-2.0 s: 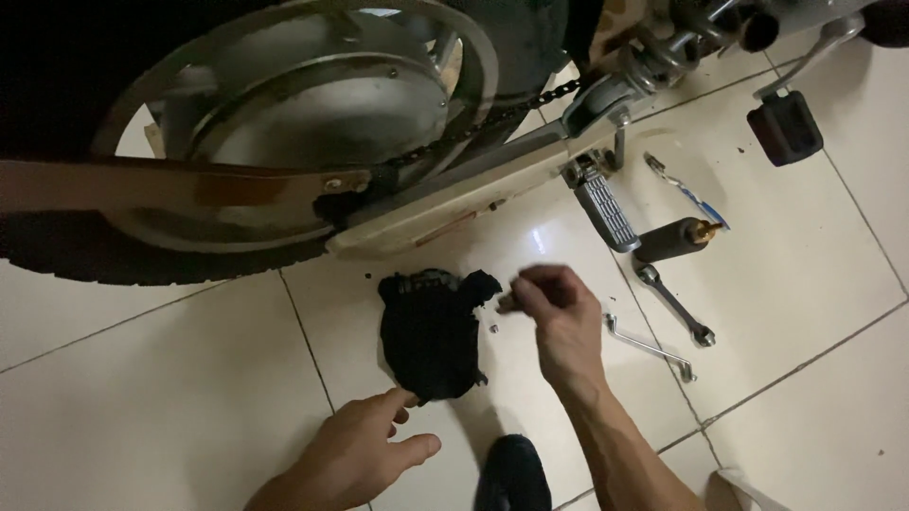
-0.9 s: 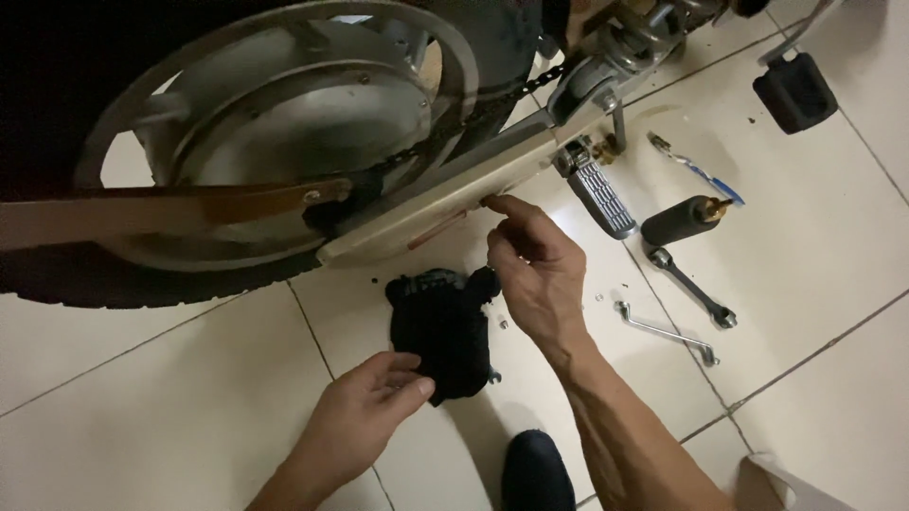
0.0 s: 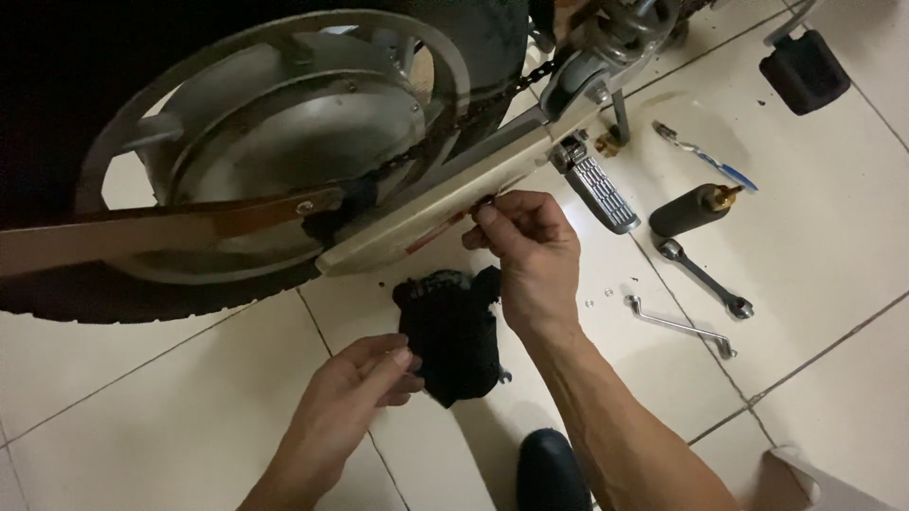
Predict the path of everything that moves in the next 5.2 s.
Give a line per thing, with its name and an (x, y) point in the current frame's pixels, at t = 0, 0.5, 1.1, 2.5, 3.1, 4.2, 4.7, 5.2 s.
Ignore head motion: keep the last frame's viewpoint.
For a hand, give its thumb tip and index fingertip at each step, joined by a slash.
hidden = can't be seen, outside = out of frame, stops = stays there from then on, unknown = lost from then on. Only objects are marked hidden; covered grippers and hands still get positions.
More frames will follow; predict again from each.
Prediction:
long cream plastic swingarm cover: (445, 210) (450, 203) (456, 197) (460, 208) (458, 208) (462, 201) (447, 213) (443, 214)
left hand: (402, 348)/(411, 342) (339, 241)/(376, 233) (370, 223)/(365, 215) (374, 226)/(376, 217) (370, 230)/(377, 214) (378, 220)/(384, 213) (492, 156)/(481, 179) (500, 142)/(469, 176)
right hand: (482, 213)/(497, 213) (520, 224)/(522, 220) (612, 126)/(606, 113) (603, 117)/(610, 97) (603, 123)/(623, 116) (627, 132)/(609, 115) (579, 108)/(575, 135) (578, 121)/(576, 144)

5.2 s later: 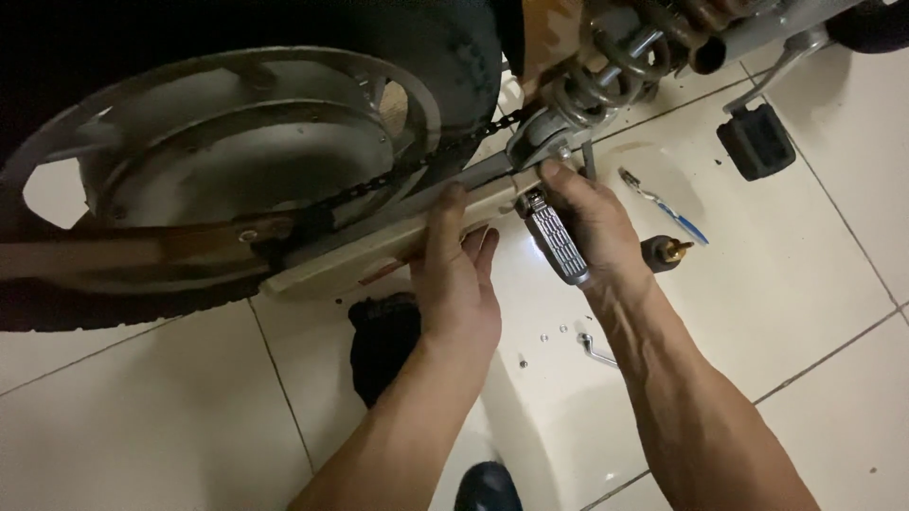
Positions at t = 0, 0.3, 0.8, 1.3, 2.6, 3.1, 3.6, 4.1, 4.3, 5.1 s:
long cream plastic swingarm cover: (402, 243) (402, 244) (400, 242) (413, 242) (429, 227) (419, 239) (414, 241) (417, 240) (419, 238) (414, 246)
left hand: (461, 184)/(432, 206) (457, 179)/(437, 194) (455, 181)/(438, 195) (443, 205)/(443, 234) (329, 254)/(356, 256) (323, 260)/(343, 255) (324, 257)/(350, 254) (321, 250)/(338, 242) (314, 249)/(339, 253) (319, 248)/(331, 243)
right hand: (542, 167)/(540, 187) (546, 165)/(537, 185) (573, 152)/(539, 183) (537, 159)/(544, 169) (551, 158)/(538, 182) (569, 155)/(547, 185) (562, 151)/(544, 184) (558, 163)/(556, 191) (556, 160)/(549, 187) (568, 165)/(564, 185)

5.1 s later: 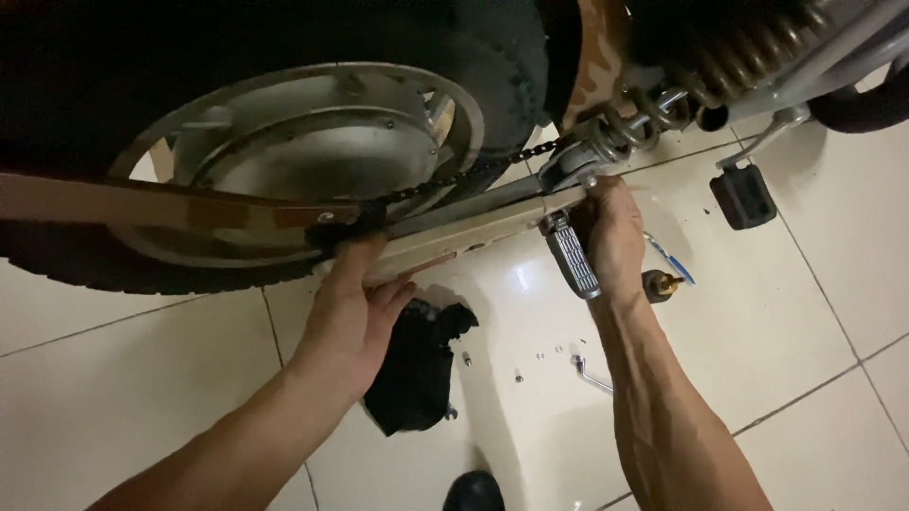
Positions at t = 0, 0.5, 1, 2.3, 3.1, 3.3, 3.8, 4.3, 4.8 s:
long cream plastic swingarm cover: (452, 241) (453, 237) (454, 239) (457, 238) (455, 238) (456, 240) (459, 240) (467, 237) (474, 234)
left hand: (377, 229)/(371, 232) (374, 233)/(364, 233) (364, 223)/(356, 237) (377, 238)/(371, 236) (382, 234)/(376, 239) (380, 237)/(376, 229) (377, 237)/(373, 239) (379, 241)/(377, 246) (372, 241)/(375, 257)
right hand: (593, 186)/(589, 203) (586, 193)/(577, 196) (582, 186)/(579, 203) (574, 178)/(575, 187) (589, 181)/(568, 199) (588, 181)/(568, 194) (586, 196)/(573, 199) (580, 183)/(571, 189) (566, 240)/(576, 206)

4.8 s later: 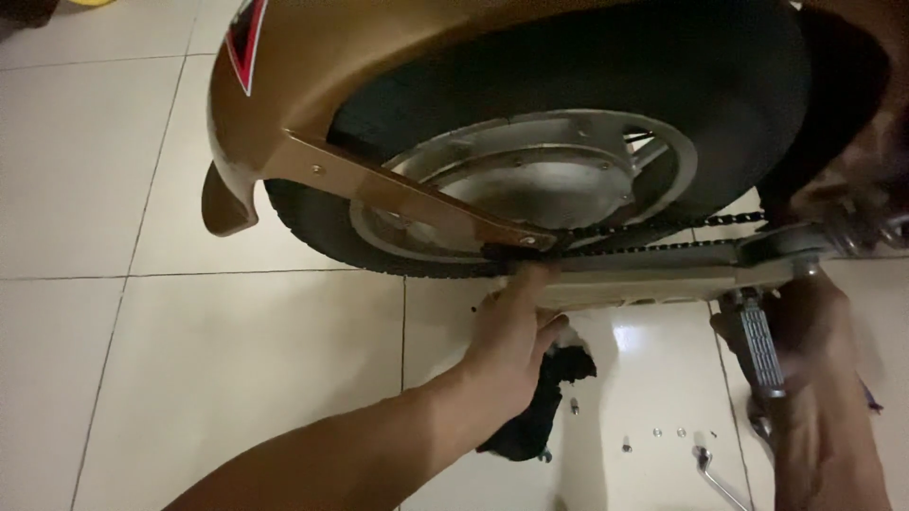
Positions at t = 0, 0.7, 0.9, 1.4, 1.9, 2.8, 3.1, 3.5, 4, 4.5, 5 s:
long cream plastic swingarm cover: (632, 285) (635, 322) (634, 326) (649, 410) (525, 389) (530, 412) (527, 412) (524, 418) (514, 420) (504, 420) (503, 419)
left hand: (547, 269)/(536, 283) (569, 282)/(545, 288) (559, 297)/(544, 289) (579, 341)/(592, 359) (493, 335)/(489, 348) (512, 360)/(498, 367) (509, 358)/(493, 371) (507, 362)/(489, 372) (501, 368)/(485, 373) (494, 368)/(484, 373) (493, 369)/(485, 374)
right hand: (728, 317)/(750, 284) (790, 324)/(779, 324) (809, 345)/(799, 328) (796, 353)/(791, 346) (779, 320)/(786, 304) (761, 308)/(757, 274) (761, 306)/(759, 280) (675, 330)/(675, 319) (673, 286)/(678, 292) (654, 309)/(664, 296) (640, 323)/(657, 309)

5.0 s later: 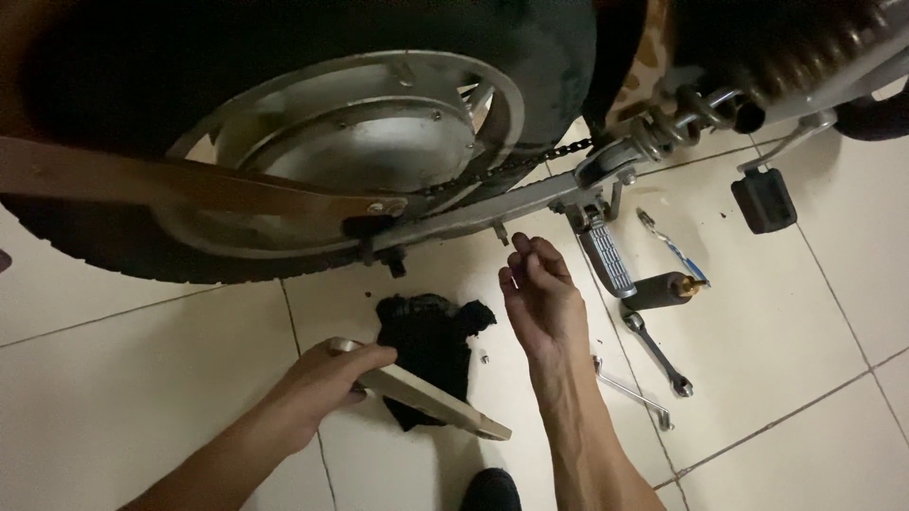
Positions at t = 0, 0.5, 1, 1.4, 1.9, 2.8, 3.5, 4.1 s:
long cream plastic swingarm cover: (419, 393) (421, 395) (426, 399) (425, 399) (429, 401) (504, 333) (510, 318) (534, 322)
left hand: (396, 348)/(392, 355) (400, 350)/(392, 352) (405, 355)/(381, 370) (408, 354)/(393, 361) (409, 356)/(396, 373) (403, 296)/(414, 298) (412, 312)/(425, 306) (438, 331)/(451, 329)
right hand: (524, 264)/(534, 247) (514, 264)/(526, 242) (511, 252)/(520, 248) (501, 246)/(506, 238) (495, 242)/(509, 236) (590, 346)/(618, 319) (615, 311)/(636, 262) (650, 297)/(650, 250)

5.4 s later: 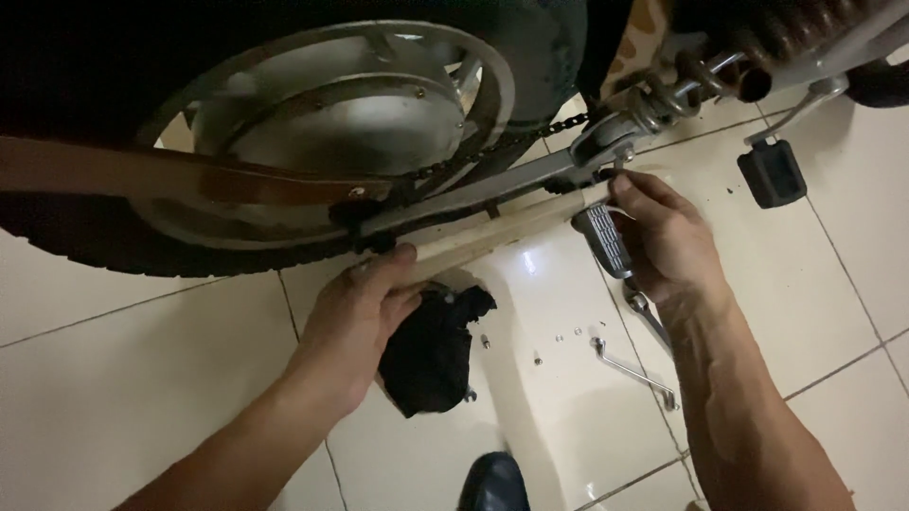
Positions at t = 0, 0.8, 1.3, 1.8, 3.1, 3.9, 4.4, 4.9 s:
long cream plastic swingarm cover: (486, 238) (482, 228) (479, 228) (484, 226) (492, 220) stops
left hand: (408, 252)/(415, 246) (402, 237)/(409, 228) (413, 239)/(422, 220) (405, 230)/(364, 209) (404, 234)/(375, 201) (399, 240)/(390, 224) (402, 232)/(397, 234) (420, 213)/(412, 219)
right hand: (615, 184)/(606, 177) (612, 174)/(609, 171) (609, 178)/(614, 171) (600, 202)/(599, 168) (603, 192)/(626, 182) (600, 196)/(617, 165) (506, 271)/(513, 244) (499, 229)/(509, 219)

